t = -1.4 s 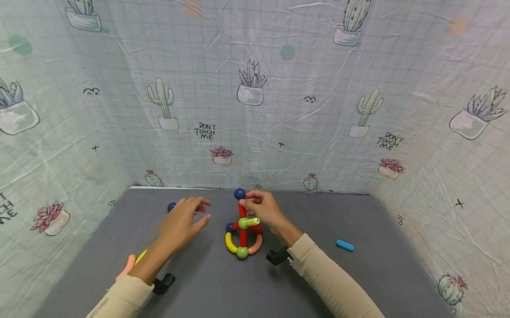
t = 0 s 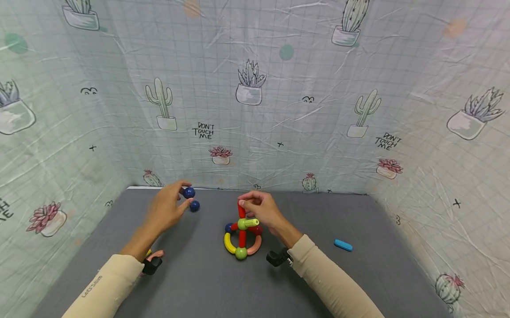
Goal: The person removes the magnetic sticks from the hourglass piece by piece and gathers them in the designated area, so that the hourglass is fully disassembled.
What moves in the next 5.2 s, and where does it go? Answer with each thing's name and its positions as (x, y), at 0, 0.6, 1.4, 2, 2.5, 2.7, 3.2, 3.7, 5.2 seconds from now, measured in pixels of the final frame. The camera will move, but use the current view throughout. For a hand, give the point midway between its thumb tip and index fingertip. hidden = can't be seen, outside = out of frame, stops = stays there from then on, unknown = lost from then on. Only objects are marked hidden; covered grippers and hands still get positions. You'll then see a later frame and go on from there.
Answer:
dark blue ball: (189, 193) (160, 202) (160, 210) stops
lime green straight stick: (252, 223) (252, 223) (252, 223) (252, 223) (252, 222) (252, 221) (253, 215) (256, 213) (339, 229)
left hand: (190, 194) (159, 203) (159, 207) (213, 208) (241, 219) (241, 220) (243, 220) stops
right hand: (238, 202) (239, 204) (242, 206) (247, 208) (248, 224) (249, 223) (250, 214) (254, 211) (337, 230)

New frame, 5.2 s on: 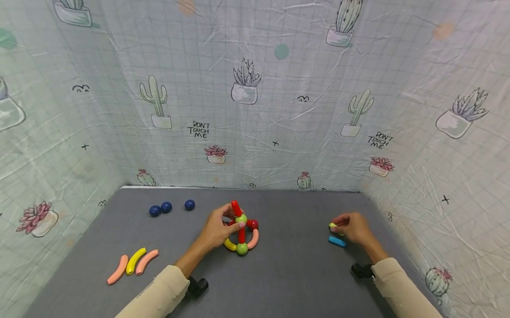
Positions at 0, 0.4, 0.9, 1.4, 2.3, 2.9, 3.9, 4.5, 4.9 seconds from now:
red straight stick: (237, 208) (240, 209) (240, 208) (240, 206) (282, 207) (324, 211) hidden (333, 222) (333, 222)
red straight stick: (241, 235) (245, 235) (245, 236) (245, 236) (245, 235) (246, 235) (252, 236) stops
yellow curved stick: (229, 246) (232, 245) (233, 246) (233, 246) (233, 246) (234, 246) (240, 251) stops
lime green ball: (241, 249) (245, 249) (246, 249) (245, 249) (246, 248) (247, 249) (256, 247) stops
right hand: (331, 227) (309, 213) (246, 207) (234, 206) (279, 201) (321, 207) (315, 211) (249, 224) (243, 227)

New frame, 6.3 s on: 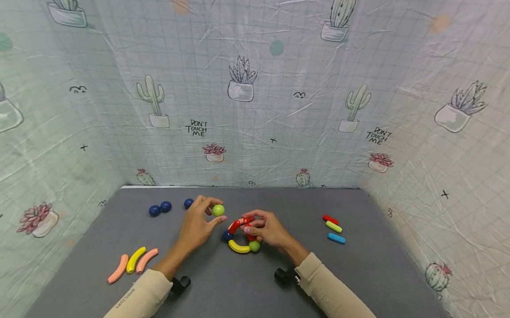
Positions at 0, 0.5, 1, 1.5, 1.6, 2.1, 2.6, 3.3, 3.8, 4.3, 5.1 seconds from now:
lime green ball: (218, 210) (190, 207) (174, 212) stops
red straight stick: (250, 235) (250, 235) (250, 234) (250, 234) (250, 234) (249, 232) (249, 231) (251, 230) (287, 222) (322, 238) hidden
left hand: (222, 213) (190, 208) (175, 214) (182, 210) (189, 211) (224, 230) (230, 236) stops
right hand: (241, 224) (242, 224) (242, 224) (241, 224) (241, 224) (244, 223) (247, 235) (248, 234) (285, 226) (322, 242) (322, 236)

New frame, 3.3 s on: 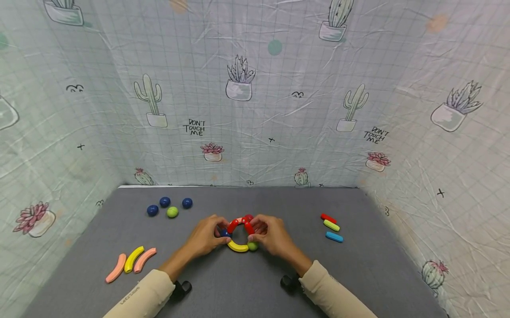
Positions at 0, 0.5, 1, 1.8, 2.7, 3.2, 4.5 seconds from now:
red straight stick: (249, 229) (285, 221) (320, 237) hidden (334, 243) stops
red straight stick: (244, 220) (244, 220) (244, 220) (244, 220) (244, 220) (245, 217) (322, 244)
right hand: (247, 233) (283, 225) (320, 241) (320, 235) (244, 223) (243, 222) (320, 248)

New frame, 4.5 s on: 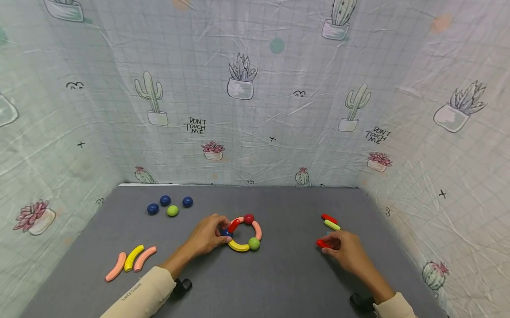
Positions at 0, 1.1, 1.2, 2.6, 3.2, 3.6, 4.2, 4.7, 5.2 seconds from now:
red straight stick: (323, 245) (337, 253) stops
red straight stick: (233, 226) (233, 226) (233, 226) (260, 222) (311, 244) (329, 256) stops
right hand: (320, 248) (267, 233) (253, 230) (262, 224) (314, 247) (333, 261) (294, 254) (240, 249) (236, 250)

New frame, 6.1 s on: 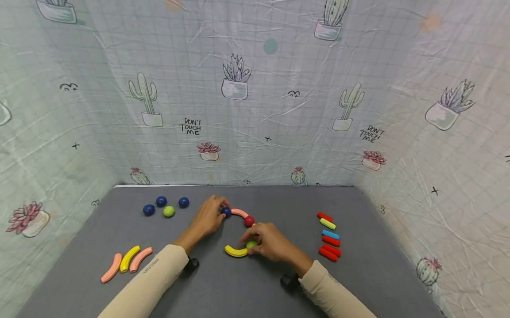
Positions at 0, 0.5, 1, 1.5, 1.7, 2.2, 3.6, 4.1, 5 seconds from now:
yellow curved stick: (235, 253) (237, 249) (235, 251) (218, 247) (204, 247) (174, 249) (149, 257) (149, 257) hidden
lime green ball: (251, 246) (251, 245) (249, 243) (245, 241) (245, 242) (244, 243) (227, 244) (222, 245) (194, 216)
dark blue ball: (226, 212) (226, 212) (227, 210) (232, 208) (232, 208) (233, 209) (246, 212) (248, 214) (250, 217)
red ball: (249, 221) (249, 219) (250, 218) (254, 218) (254, 218) (255, 220) (254, 236) (252, 239) (249, 241)
pink curved stick: (255, 224) (255, 224) (255, 223) (255, 232) (254, 236) (255, 238) (243, 247) (239, 250) (235, 251)
pink curved stick: (239, 212) (240, 211) (241, 209) (246, 209) (245, 208) (247, 210) (254, 217) (254, 219) (255, 222)
left hand: (225, 212) (238, 248) (239, 252) (222, 249) (208, 248) (177, 252) (203, 245) (228, 248) (199, 218)

